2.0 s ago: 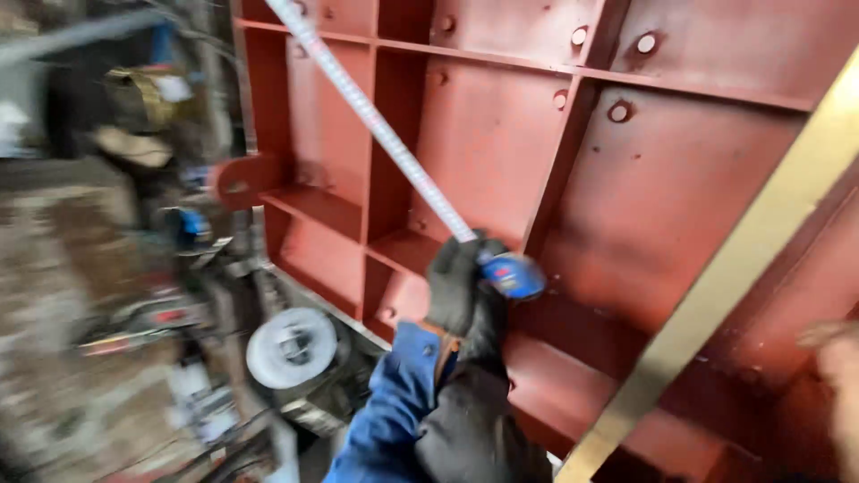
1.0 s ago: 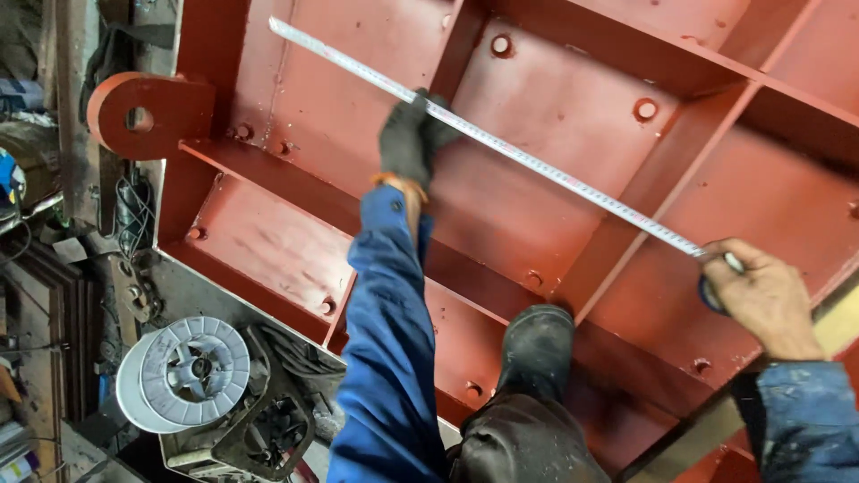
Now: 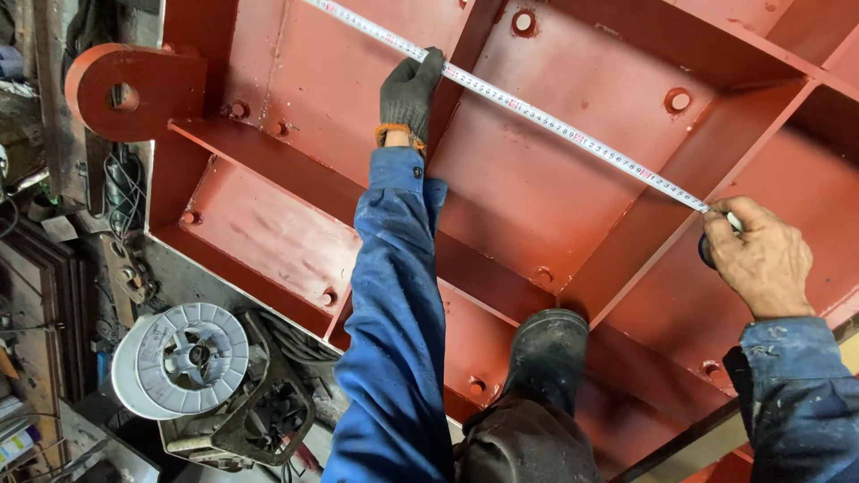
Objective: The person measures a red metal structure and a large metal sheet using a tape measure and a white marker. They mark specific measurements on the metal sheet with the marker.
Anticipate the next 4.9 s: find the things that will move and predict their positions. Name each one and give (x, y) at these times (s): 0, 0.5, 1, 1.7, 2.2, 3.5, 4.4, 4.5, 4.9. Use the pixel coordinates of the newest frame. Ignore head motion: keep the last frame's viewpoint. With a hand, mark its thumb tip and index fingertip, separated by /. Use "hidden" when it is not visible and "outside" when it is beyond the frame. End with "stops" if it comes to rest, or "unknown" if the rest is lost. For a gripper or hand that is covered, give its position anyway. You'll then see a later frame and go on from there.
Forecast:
blue tape measure with white blade: (523, 109) (525, 106) (526, 106) (532, 106) (505, 95) stops
white marker: (734, 221) (725, 215) (728, 211) (743, 202) (757, 212) (746, 222) stops
left hand: (435, 51)/(440, 68) (437, 54)/(441, 71) (432, 54)/(438, 56) (424, 65)/(433, 59) (429, 53)/(434, 56) stops
right hand: (713, 214)/(714, 216) (710, 212)/(714, 216) (710, 208)/(714, 210) (722, 200)/(731, 201) (727, 205)/(731, 202) (712, 215)/(719, 219) stops

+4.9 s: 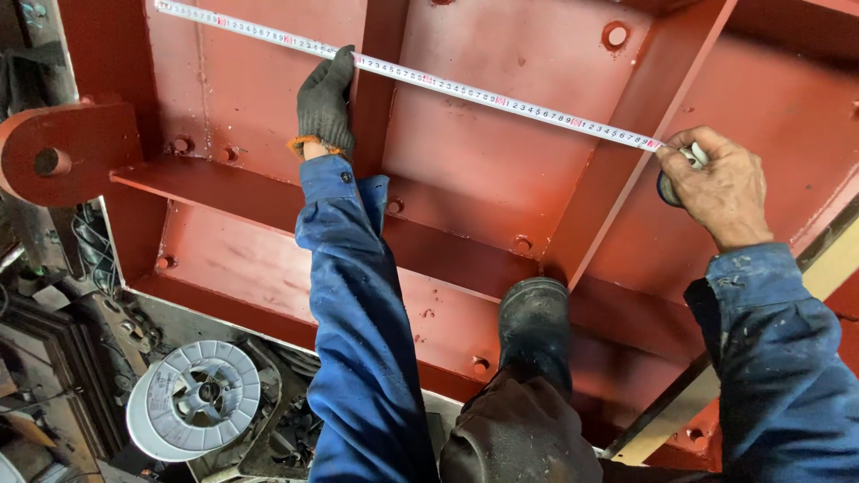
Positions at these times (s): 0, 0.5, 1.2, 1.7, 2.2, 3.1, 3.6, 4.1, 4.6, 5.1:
blue tape measure with white blade: (429, 82) (427, 83) (426, 83) (426, 82) (428, 85) (442, 86) (674, 283) outside outside outside
white marker: (698, 154) (699, 156) (697, 156) (698, 156) (699, 158) (703, 155) (770, 348) outside outside outside
left hand: (343, 51)/(352, 50) (344, 56)/(351, 52) (339, 62)/(346, 49) (340, 56)/(347, 50) (341, 66)/(347, 53) (351, 78)/(362, 54) unknown
right hand: (662, 155)/(673, 152) (662, 156)/(672, 159) (663, 155)/(675, 151) (662, 155)/(671, 153) (661, 157)/(671, 156) (671, 161)/(692, 152) (754, 352)/(744, 349) outside outside outside

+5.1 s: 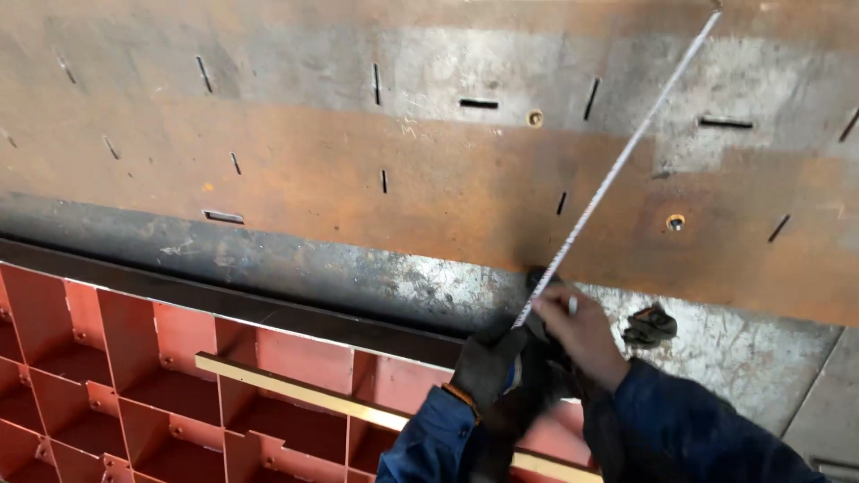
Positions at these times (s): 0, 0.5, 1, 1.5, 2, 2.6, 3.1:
blue tape measure with white blade: (597, 199) (520, 107) (500, 10) outside outside outside outside
white marker: (572, 306) (518, 140) outside outside outside outside outside
left hand: (524, 338)/(529, 340) (466, 268)/(468, 264) (470, 157)/(471, 157) (467, 109)/(471, 117) (474, 104)/(473, 111) (474, 100)/(482, 110) (475, 99)/(483, 111)
right hand: (538, 308)/(537, 308) (486, 150)/(496, 150) outside outside outside outside outside

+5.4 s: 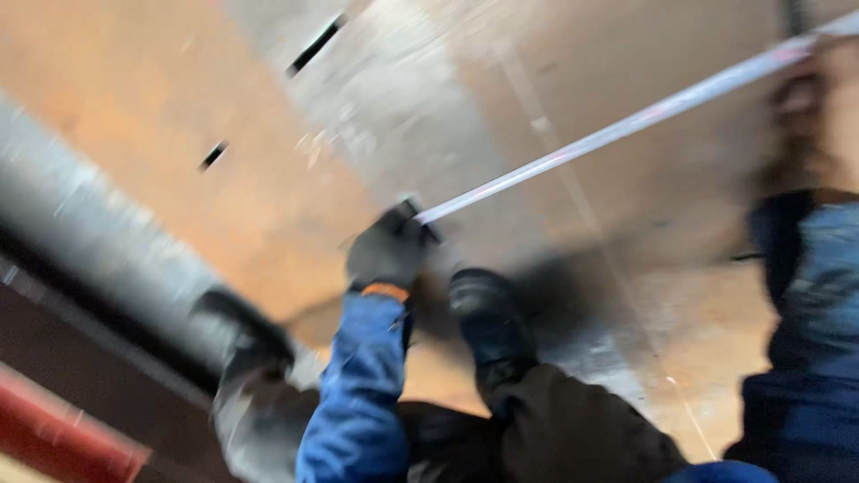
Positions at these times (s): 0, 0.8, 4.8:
blue tape measure with white blade: (624, 127) (652, 115) (616, 129)

